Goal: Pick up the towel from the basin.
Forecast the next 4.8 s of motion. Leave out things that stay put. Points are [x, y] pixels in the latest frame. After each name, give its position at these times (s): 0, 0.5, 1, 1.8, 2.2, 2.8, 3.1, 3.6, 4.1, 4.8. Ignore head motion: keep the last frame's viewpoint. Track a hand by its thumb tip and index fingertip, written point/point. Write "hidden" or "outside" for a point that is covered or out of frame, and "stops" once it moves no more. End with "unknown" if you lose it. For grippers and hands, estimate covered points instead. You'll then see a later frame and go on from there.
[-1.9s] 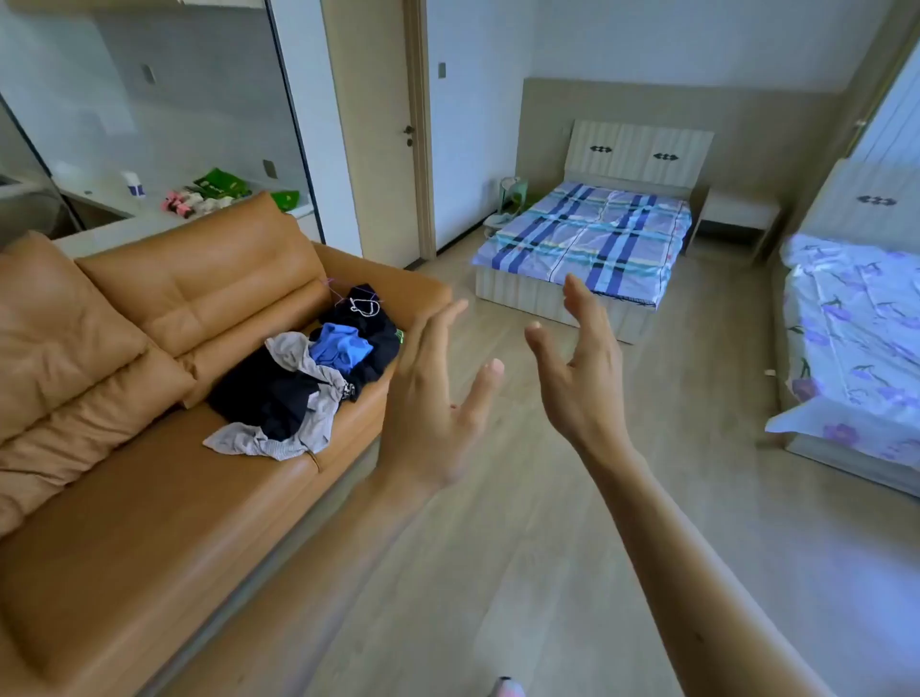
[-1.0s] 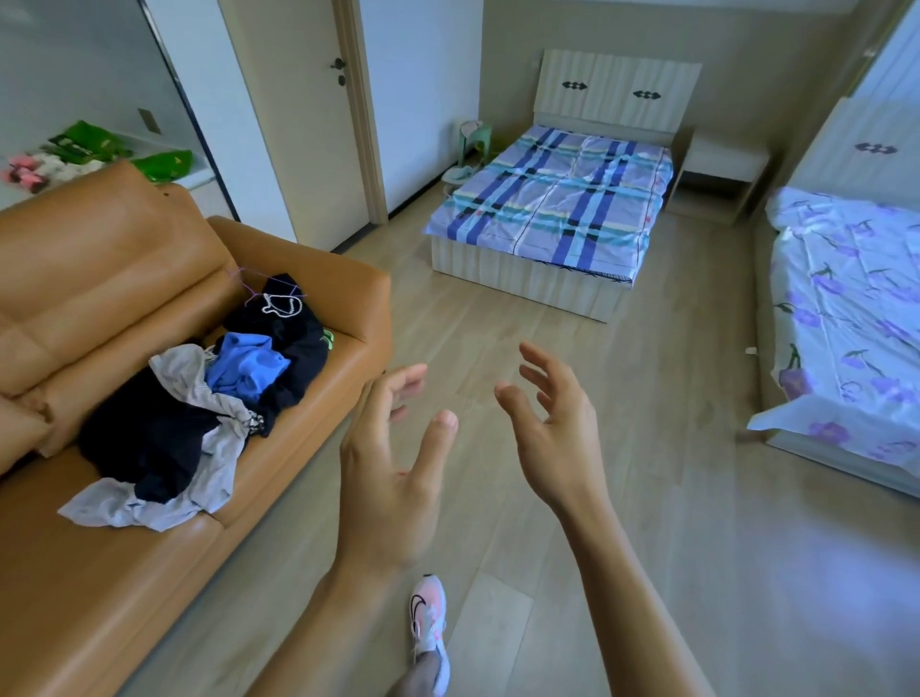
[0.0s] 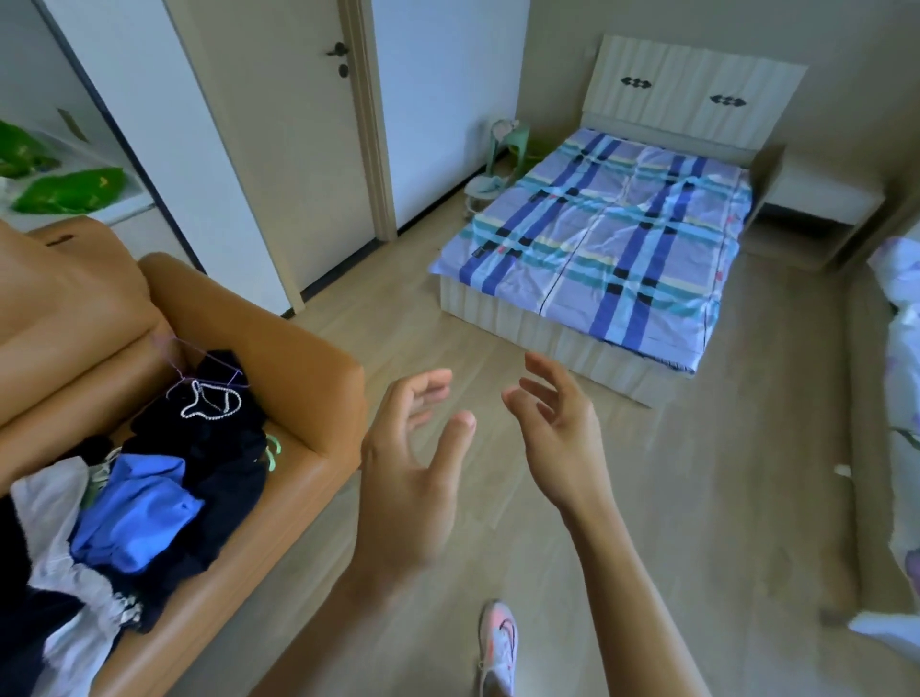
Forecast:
left hand: [463, 411]/[457, 374] [485, 202]/[475, 193] [424, 95]/[419, 92] [396, 37]/[393, 39] [398, 19]/[399, 25] [448, 24]/[451, 27] [469, 23]/[471, 25] [491, 47]/[492, 51] [492, 100]/[492, 103] [487, 138]/[486, 141]
right hand: [510, 385]/[526, 348] [510, 216]/[518, 197] [454, 120]/[461, 110] [412, 58]/[417, 57] [415, 50]/[425, 53] [461, 52]/[469, 53] [481, 50]/[487, 52] [498, 71]/[504, 75] [495, 129]/[499, 133] [489, 177]/[493, 181]

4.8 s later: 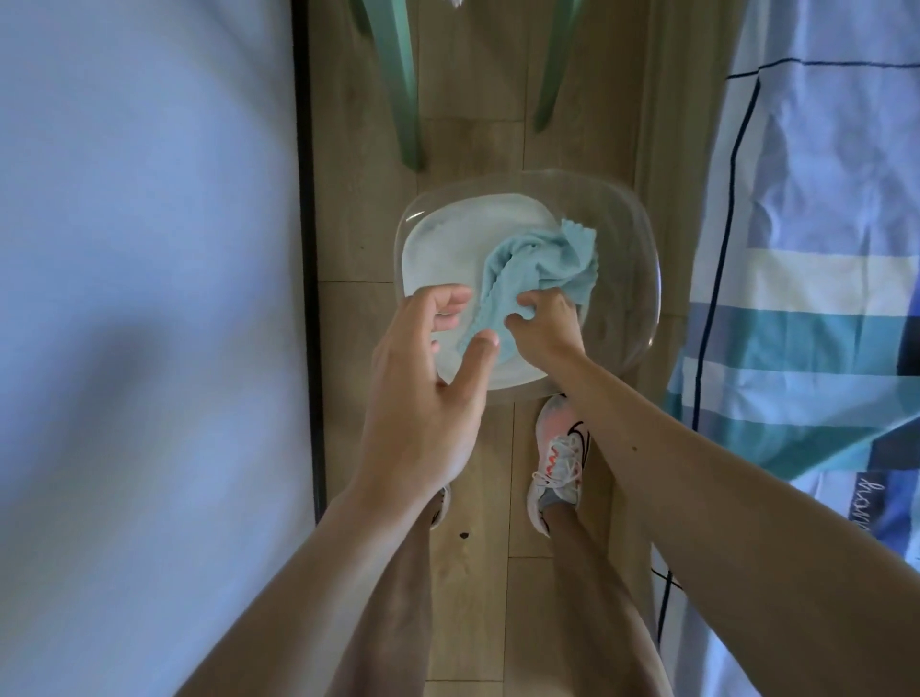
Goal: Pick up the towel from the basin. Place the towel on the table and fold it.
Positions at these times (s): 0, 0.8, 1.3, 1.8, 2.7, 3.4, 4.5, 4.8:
light blue towel: [532, 270] [430, 204] [362, 170] [391, 83] hidden hidden hidden hidden
left hand: [492, 326]/[475, 293] [405, 223]/[420, 164] [318, 181]/[320, 115] outside unknown
right hand: [512, 315]/[520, 295] [453, 179]/[417, 169] [396, 14]/outside outside unknown

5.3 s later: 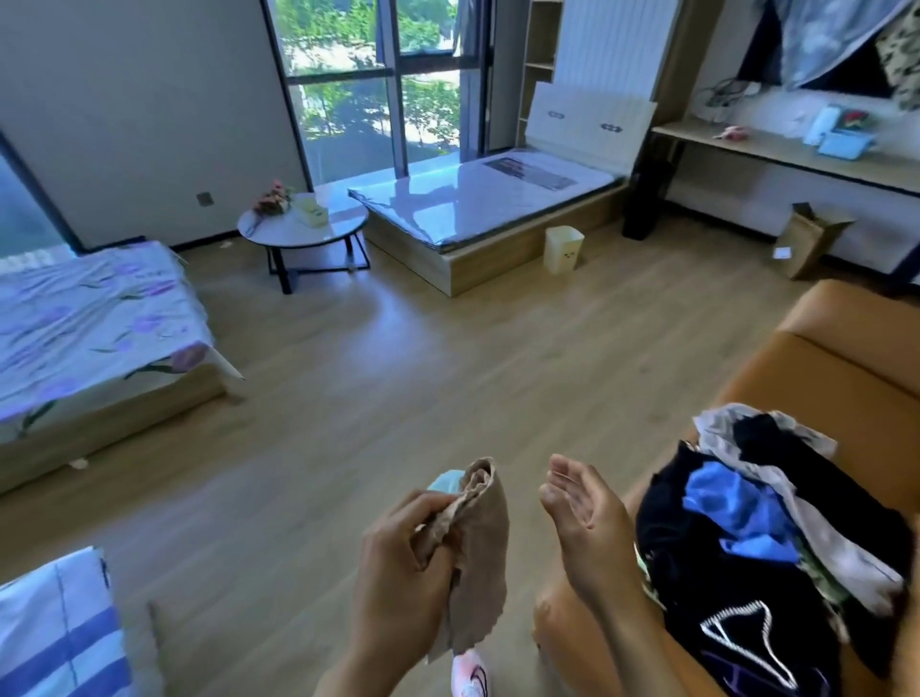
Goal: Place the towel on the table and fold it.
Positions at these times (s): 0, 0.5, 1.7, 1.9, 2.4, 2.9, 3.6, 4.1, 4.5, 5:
light blue towel: [448, 483] [449, 222] [576, 89] [597, 87] [649, 71] [699, 60] [747, 51] [783, 56] [795, 62] [807, 65]
beige towel: [473, 556] [464, 283] [576, 134] [598, 132] [646, 109] [694, 95] [741, 83] [775, 86] [787, 88] [799, 89]
left hand: [445, 542]/[476, 513] [449, 286]/[465, 263] [570, 136]/[580, 124] [594, 133]/[601, 121] [643, 111]/[648, 104] [689, 95]/[695, 88] [740, 82]/[745, 76] [771, 84]/[777, 78] [784, 85]/[787, 83] [799, 83]/[799, 89]
right hand: [541, 487]/[548, 460] [518, 285]/[522, 270] [603, 136]/[609, 133] [621, 138]/[627, 134] [669, 113]/[676, 115] [714, 100]/[718, 97] [756, 86]/[760, 86] [790, 89]/[794, 86] [805, 89]/[807, 86] [803, 84]/[800, 89]

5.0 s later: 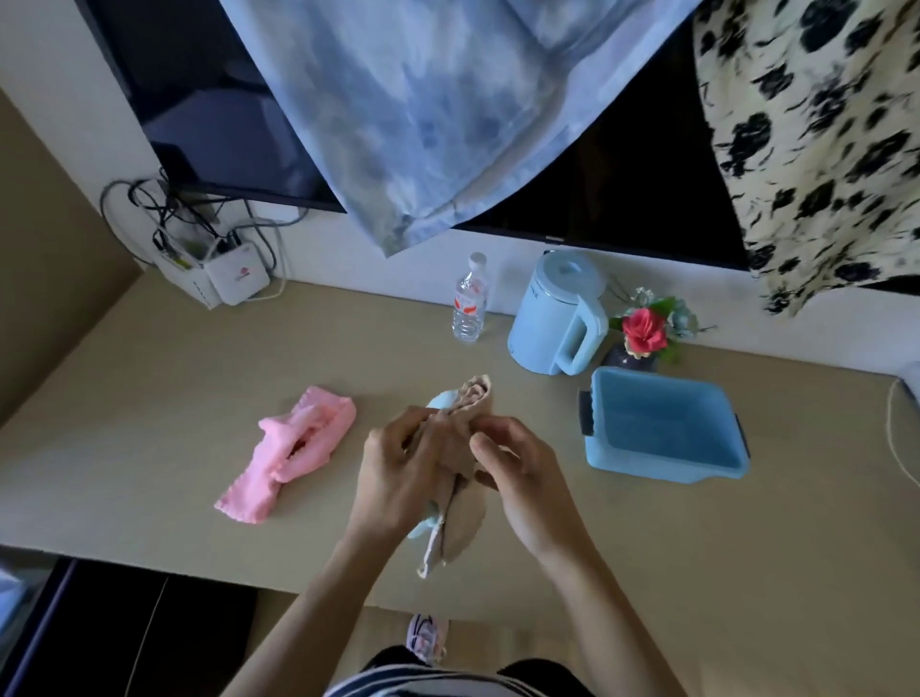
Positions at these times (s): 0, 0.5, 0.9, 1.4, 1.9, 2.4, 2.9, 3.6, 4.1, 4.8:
light blue towel: [440, 405] [393, 450] [364, 434] [330, 431] stops
beige towel: [460, 467] [430, 422] [455, 428] [482, 424] [518, 437] [529, 418] [519, 424] [486, 508] [484, 519] [481, 520]
left hand: [440, 416]/[455, 433] [395, 387]/[404, 379] [350, 398]/[340, 376] [495, 423]/[463, 421] [531, 423]/[500, 418] [485, 416]/[472, 400] [439, 402]/[428, 391] [414, 541]/[417, 537] [406, 490]/[426, 474] [455, 535]/[463, 503]
right hand: [470, 439]/[462, 435] [457, 406]/[458, 405] [492, 406]/[494, 404] [537, 399]/[524, 397] [544, 401]/[549, 388] [600, 386]/[602, 400] [621, 407]/[613, 406] [572, 556]/[570, 563] [566, 512]/[564, 522] [508, 549]/[507, 508]

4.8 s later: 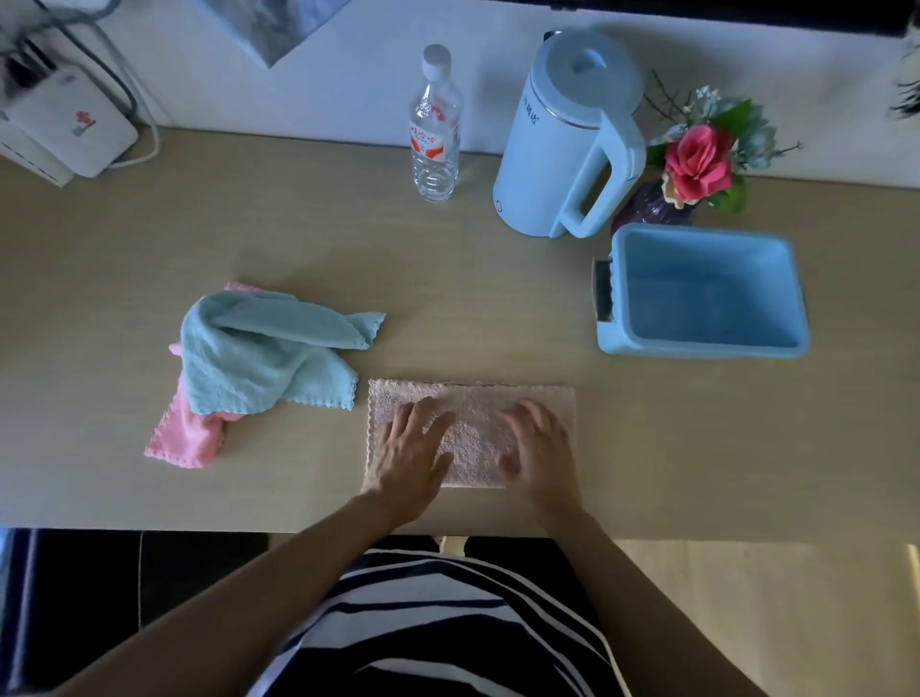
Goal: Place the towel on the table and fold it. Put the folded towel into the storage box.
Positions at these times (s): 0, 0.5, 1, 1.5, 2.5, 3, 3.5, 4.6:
beige towel: [473, 434] [480, 411] [485, 407] [486, 428] [484, 416] [487, 419] [487, 419] [688, 272]
left hand: [444, 454]/[450, 416] [472, 398]/[492, 352] [471, 487]/[472, 451] [471, 452]/[466, 464] [453, 422]/[445, 392] [469, 439]/[474, 388] [482, 421]/[471, 372] [662, 287]/[623, 213]
right hand: [507, 460]/[504, 414] [505, 492]/[516, 441] [514, 487]/[500, 472] [498, 456]/[495, 443] [514, 390]/[524, 368] [498, 422]/[506, 371] [502, 450]/[540, 398] [721, 306]/[793, 192]

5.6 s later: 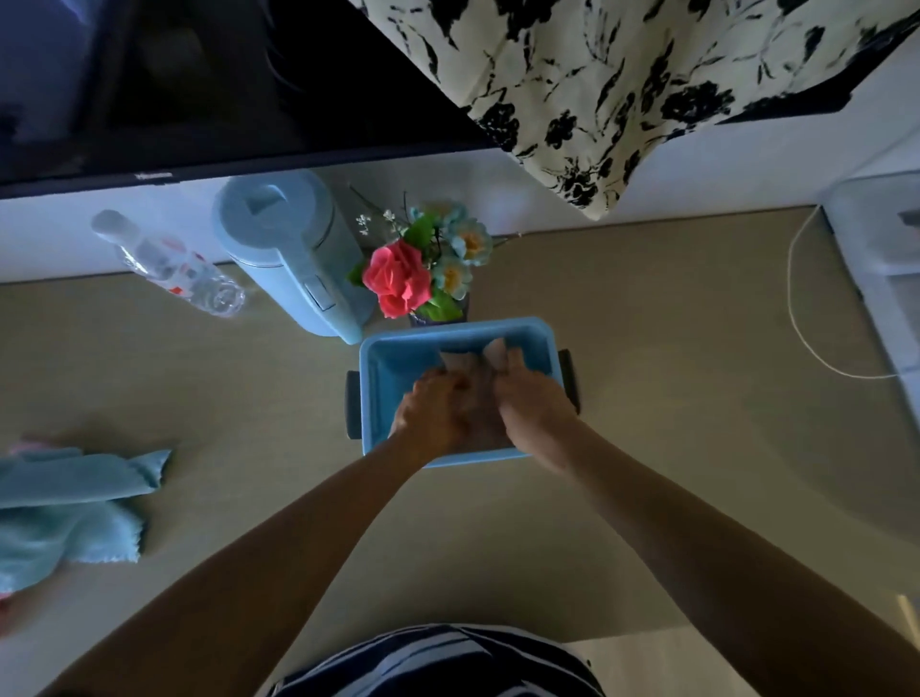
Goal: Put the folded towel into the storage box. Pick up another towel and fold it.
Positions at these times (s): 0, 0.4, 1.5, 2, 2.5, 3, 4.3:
light blue towel: [65, 506] [65, 506] [65, 506] [65, 506] [65, 506] [50, 507] [8, 510]
beige towel: [479, 395] [475, 402] [440, 414] stops
left hand: [468, 416]/[469, 380] [462, 429]/[458, 385] [329, 425]/[327, 409] [113, 537]/[103, 528] [113, 523]/[113, 483] [116, 506]/[127, 479] outside
right hand: [511, 393]/[499, 352] [503, 387]/[487, 359] [409, 386]/[429, 354] [155, 519]/[186, 453] [150, 543]/[171, 473] [146, 544]/[166, 471] outside

